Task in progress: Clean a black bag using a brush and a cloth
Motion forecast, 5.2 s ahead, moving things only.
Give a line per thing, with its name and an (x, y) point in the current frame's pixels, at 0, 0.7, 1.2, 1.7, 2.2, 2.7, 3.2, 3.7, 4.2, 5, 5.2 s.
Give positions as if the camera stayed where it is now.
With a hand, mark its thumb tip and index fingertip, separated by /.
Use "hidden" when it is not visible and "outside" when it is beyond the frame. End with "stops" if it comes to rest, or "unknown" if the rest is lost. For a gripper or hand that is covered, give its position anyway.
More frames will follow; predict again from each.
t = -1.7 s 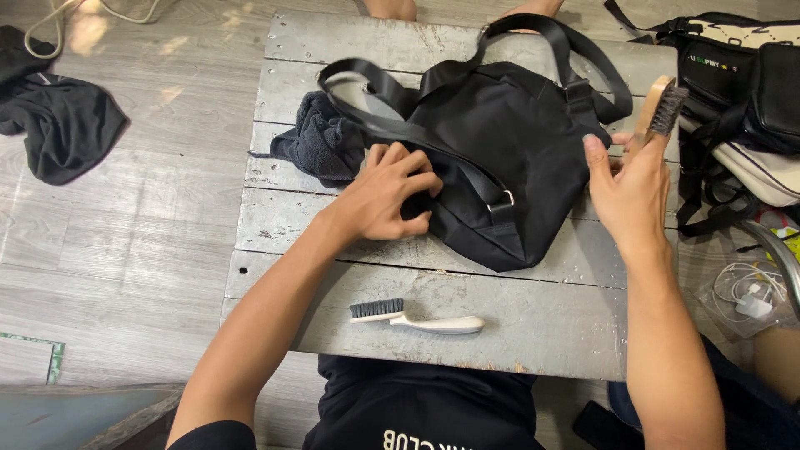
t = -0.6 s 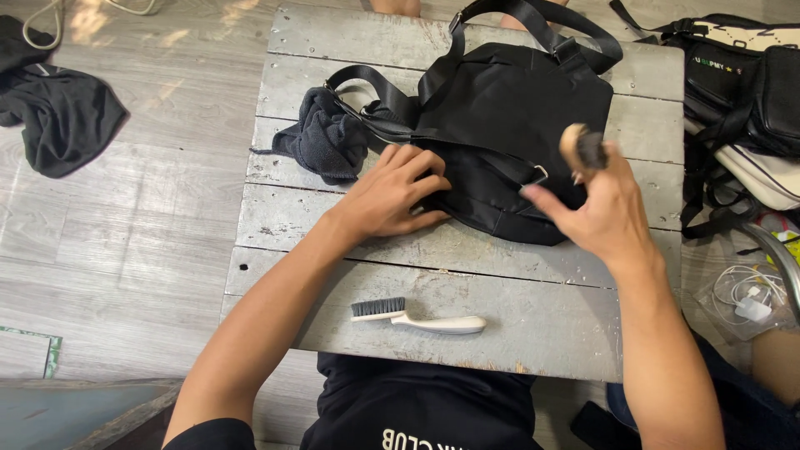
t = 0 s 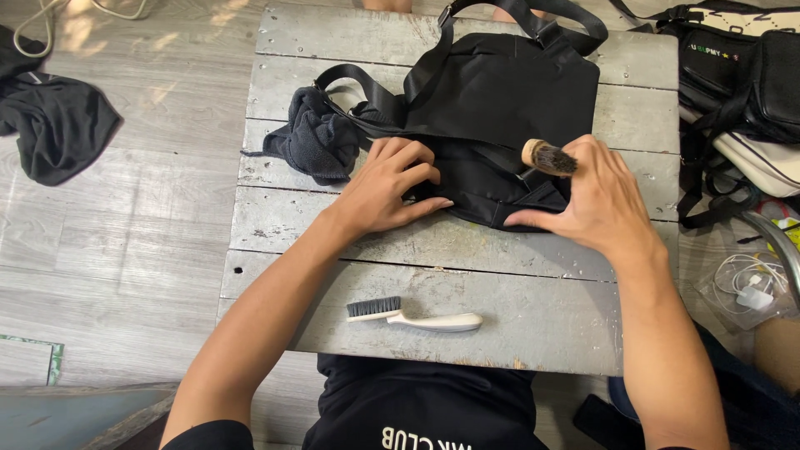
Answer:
wooden brush: (550, 159) (523, 174) (483, 189) (452, 194) (436, 189) (454, 184) (448, 202) (448, 199) (461, 187) (462, 187) (448, 198)
left hand: (449, 204)/(438, 182) (431, 162)/(429, 155) (425, 157)/(425, 157) stops
right hand: (511, 228)/(567, 162) (538, 186)/(528, 154) (512, 207)/(491, 187) (476, 216)/(456, 192) (457, 215)/(440, 186) (477, 212)/(461, 184) (472, 227)/(454, 200) (474, 224)/(460, 205) (485, 215)/(466, 188) (483, 214)/(465, 187) (476, 223)/(454, 196)

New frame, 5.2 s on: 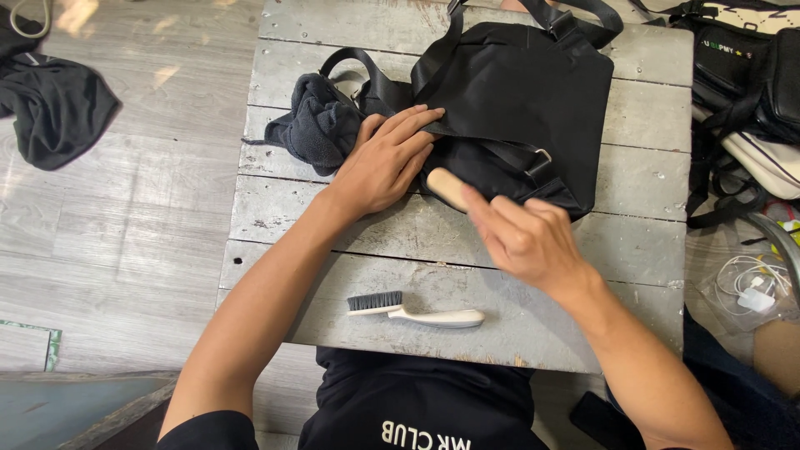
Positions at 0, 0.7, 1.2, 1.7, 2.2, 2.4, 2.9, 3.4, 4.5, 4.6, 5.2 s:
wooden brush: (454, 193) (469, 179) (451, 191) (456, 190) (457, 188) (467, 181) (452, 192) (459, 187) (469, 181) (458, 186) (477, 178)
right hand: (482, 219)/(461, 190) (494, 207)/(475, 178) (475, 221)/(456, 192) (486, 215)/(468, 194) (481, 218)/(465, 193) (490, 209)/(476, 181) (475, 221)/(458, 195) (485, 215)/(467, 188) (491, 208)/(472, 180) (485, 216)/(463, 189) (498, 205)/(481, 176)

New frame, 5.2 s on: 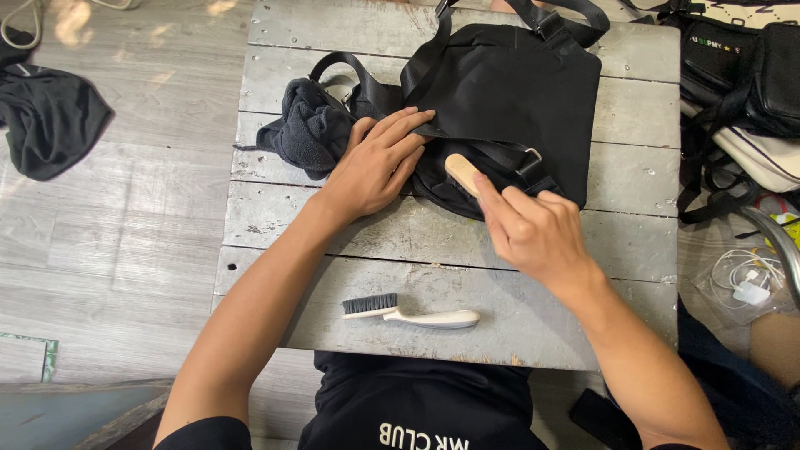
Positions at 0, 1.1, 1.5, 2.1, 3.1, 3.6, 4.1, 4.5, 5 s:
wooden brush: (469, 179) (471, 182) (465, 187) (478, 182) (481, 181) (464, 201) (482, 180) (469, 189) (478, 180)
left hand: (421, 153)/(422, 151) (431, 188)/(427, 172) (442, 209)/(429, 174) (438, 199)/(426, 166) (439, 186)/(430, 161) stops
right hand: (490, 205)/(472, 177) (492, 213)/(471, 180) (487, 216)/(465, 179) (500, 211)/(476, 179) (504, 209)/(481, 179) (488, 222)/(463, 200) (502, 206)/(480, 176) (490, 215)/(465, 188) (501, 209)/(477, 177)

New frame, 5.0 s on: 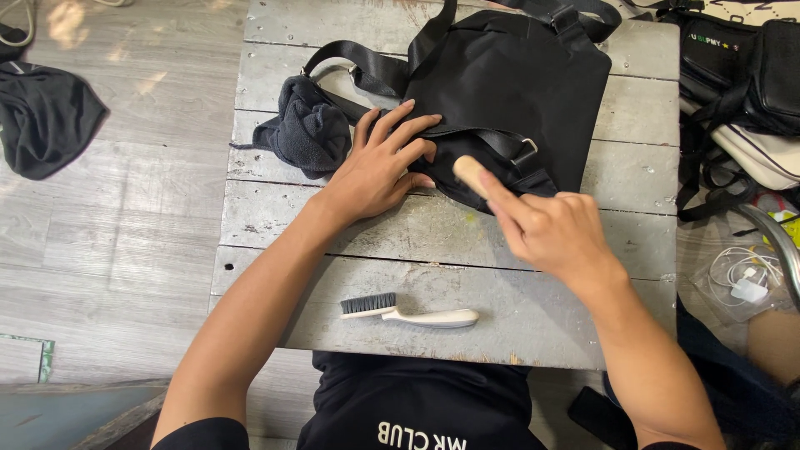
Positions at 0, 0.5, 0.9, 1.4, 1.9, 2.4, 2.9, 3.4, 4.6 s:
wooden brush: (476, 179) (459, 191) (470, 180) (468, 181) (464, 185) (465, 198) (483, 183) (475, 198) (459, 192)
right hand: (499, 208)/(475, 175) (483, 215)/(462, 190) (494, 208)/(471, 179) (491, 208)/(468, 179) (484, 208)/(469, 192) (486, 219)/(461, 198) (511, 205)/(483, 183) (499, 217)/(478, 202) (480, 215)/(461, 192)

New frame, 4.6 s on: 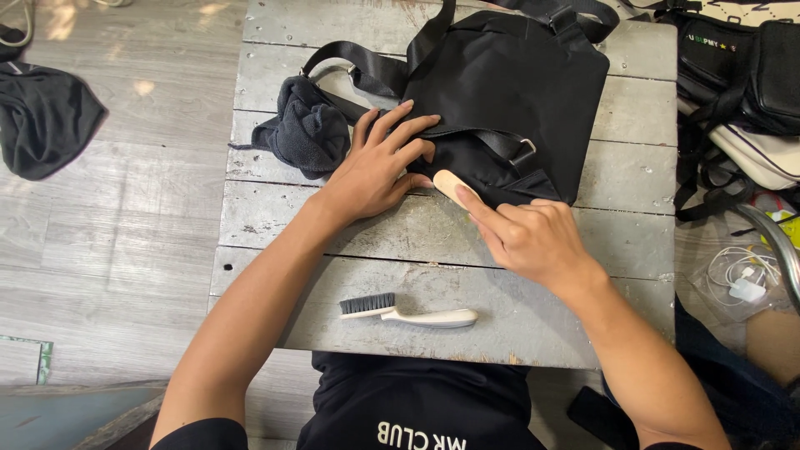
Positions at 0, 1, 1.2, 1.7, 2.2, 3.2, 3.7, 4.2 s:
wooden brush: (458, 193) (464, 185) (475, 177) (469, 182) (476, 177) (479, 176) (485, 182) (469, 197)
right hand: (479, 215)/(460, 192) (485, 210)/(464, 185) (497, 202)/(477, 174) (493, 206)/(470, 181) (500, 202)/(478, 174) (497, 205)/(477, 185) (507, 207)/(484, 193) (495, 215)/(474, 202)

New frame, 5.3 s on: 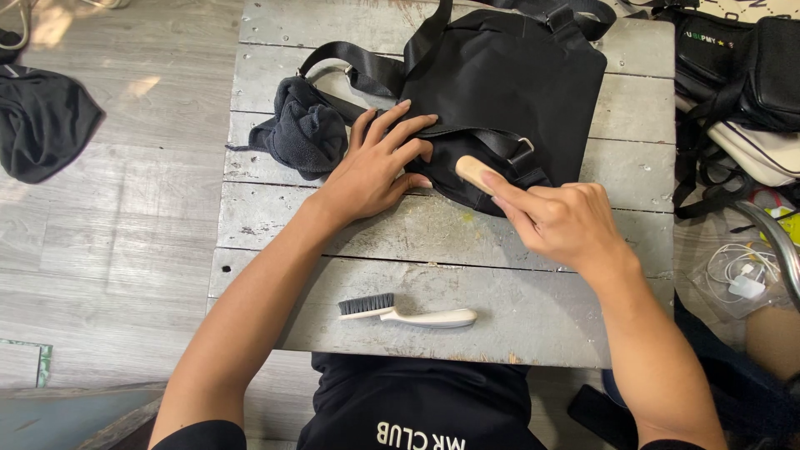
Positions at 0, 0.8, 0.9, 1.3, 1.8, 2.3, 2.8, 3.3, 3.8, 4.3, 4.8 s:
wooden brush: (481, 177) (470, 184) (470, 184) (473, 182) (474, 182) (463, 196) (476, 183) (480, 183) (467, 192) (467, 187) (487, 186)
right hand: (501, 202)/(479, 183) (493, 207)/(471, 189) (493, 209)/(471, 188) (495, 205)/(471, 185) (496, 205)/(472, 185) (486, 213)/(465, 196) (496, 207)/(478, 193) (499, 207)/(478, 189) (493, 210)/(470, 193) (491, 213)/(469, 198) (508, 212)/(486, 199)

